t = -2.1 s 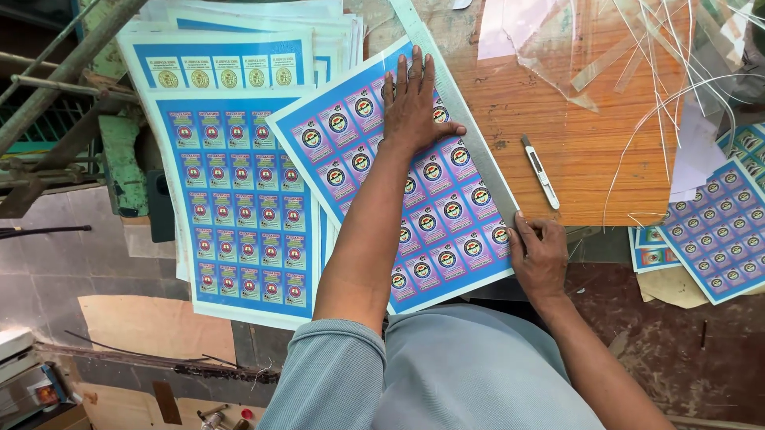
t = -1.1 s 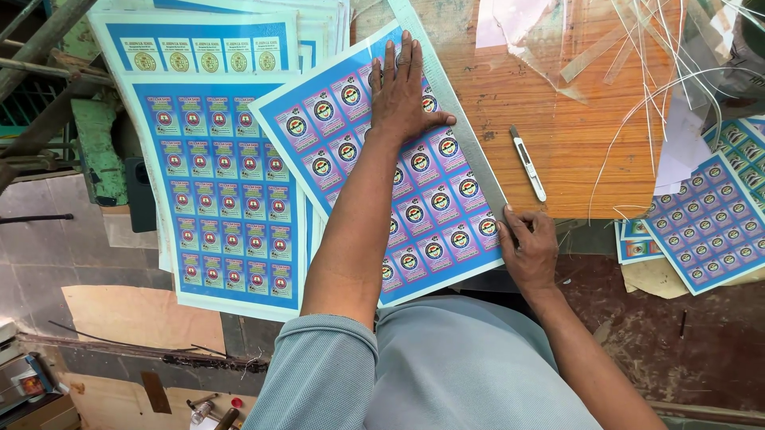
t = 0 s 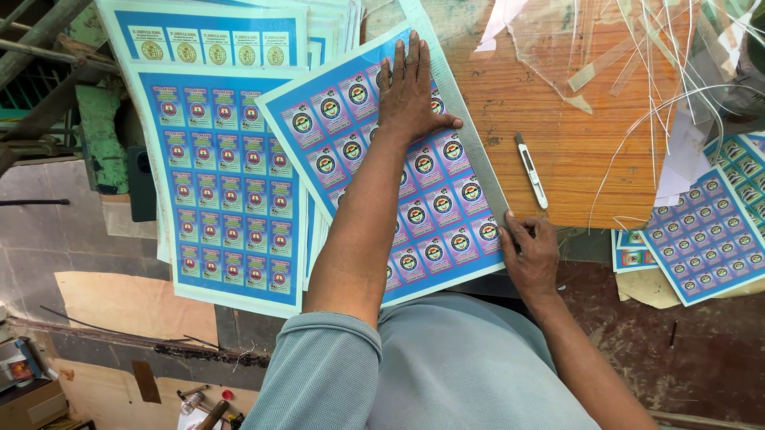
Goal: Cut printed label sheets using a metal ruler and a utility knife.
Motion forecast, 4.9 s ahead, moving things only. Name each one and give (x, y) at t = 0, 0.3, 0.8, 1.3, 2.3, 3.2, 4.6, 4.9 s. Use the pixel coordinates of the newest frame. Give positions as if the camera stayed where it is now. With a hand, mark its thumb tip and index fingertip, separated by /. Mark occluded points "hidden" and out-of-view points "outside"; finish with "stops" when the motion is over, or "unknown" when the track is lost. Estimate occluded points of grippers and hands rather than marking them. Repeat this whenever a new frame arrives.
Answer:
purple label sheet with black round logos: (392, 166) (389, 169) (391, 170) (382, 171) (376, 170) (373, 178) (359, 173) (365, 168)
metal ruler: (451, 99) (451, 101) (451, 105) (453, 105) (446, 111) (442, 114) (428, 116) (430, 105)
white utility knife: (532, 172) (532, 172) (525, 164) (535, 137) hidden hidden hidden hidden
left hand: (463, 132)/(422, 40) (461, 132)/(419, 42) (455, 138)/(414, 42) (453, 138)/(413, 40) (443, 139)/(406, 48) (440, 133)/(399, 47) (431, 126)/(397, 86) unknown
right hand: (499, 232)/(506, 214) (499, 231)/(510, 210) (523, 174)/(539, 173) (537, 147)/(547, 133) (411, 45)/(407, 17) (445, 127)/(440, 94) (524, 267)/(511, 239) (540, 279)/(528, 253)

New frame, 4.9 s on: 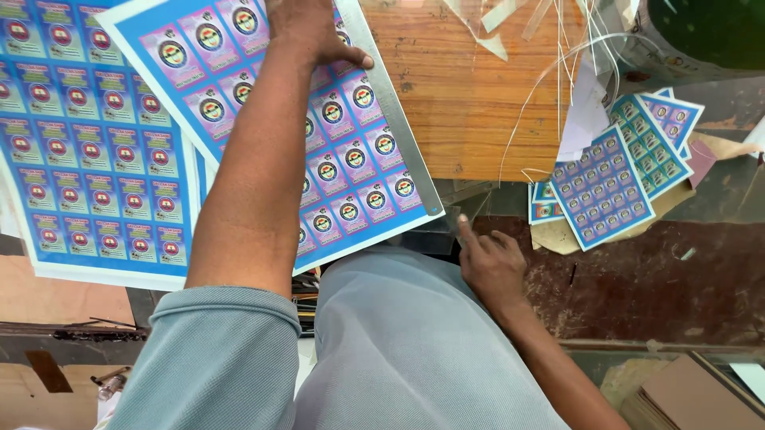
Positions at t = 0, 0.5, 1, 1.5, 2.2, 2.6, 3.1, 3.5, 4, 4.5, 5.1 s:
purple label sheet with black round logos: (297, 109) (308, 99) (264, 123) (36, 219) (506, 13) outside (763, 300) (615, 249) (569, 207) (593, 191) (607, 173)
metal ruler: (377, 46) (383, 17) outside outside outside outside outside hidden hidden hidden hidden
right hand: (469, 242)/(461, 215) (434, 146)/(448, 106) (404, 150)/(426, 103) (437, 126)/(465, 81) (535, 242)/(538, 214) (685, 324)/(687, 300) (698, 317)/(694, 309) (587, 312)/(590, 312) (540, 257)/(543, 263) (575, 245)/(582, 253) (607, 216)/(616, 223)

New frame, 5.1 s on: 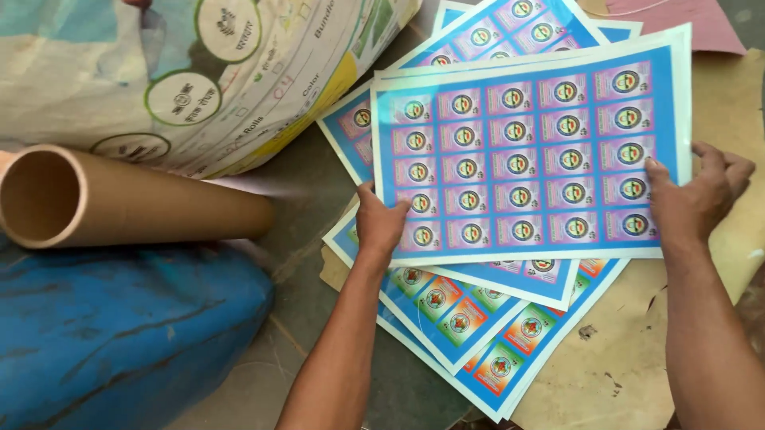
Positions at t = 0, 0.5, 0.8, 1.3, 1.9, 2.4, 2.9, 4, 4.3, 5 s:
purple label sheet with black round logos: (520, 164) (485, 162) (482, 160) (495, 195) (504, 222) (496, 249) (476, 245) (469, 235) (453, 193) (445, 144)
stack of trimmed label sheets: (496, 215) (505, 216) (504, 215) (497, 212) (516, 237) (503, 251) (483, 254) (470, 222) (455, 184) (443, 139)
left hand: (405, 201)/(380, 184) (408, 247)/(388, 237) (409, 245)/(383, 235) (486, 336)/(472, 320) (445, 325)/(436, 317) (419, 331)/(391, 337) (415, 353)/(398, 363) (367, 348)/(365, 332) (317, 332)/(302, 310) (323, 270)/(311, 253)
right hand: (652, 169)/(691, 153) (591, 95)/(607, 74) (572, 103)/(617, 64) (534, 93)/(556, 47) (561, 135)/(607, 93) (597, 185)/(638, 161) (555, 182)/(590, 150) (624, 173)/(617, 151) (692, 131)/(706, 95) (625, 124)/(624, 92)

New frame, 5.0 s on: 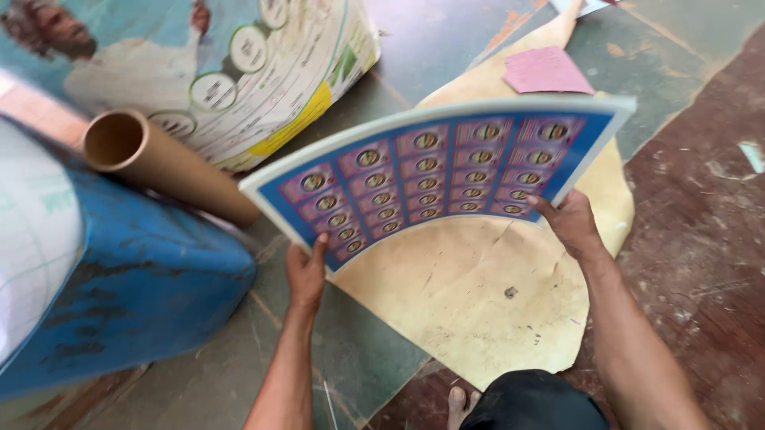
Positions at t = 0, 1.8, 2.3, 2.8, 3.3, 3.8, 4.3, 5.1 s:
left hand: (325, 234)/(319, 224) outside outside outside unknown
right hand: (532, 195)/(535, 180) (429, 409)/(432, 396) outside outside unknown

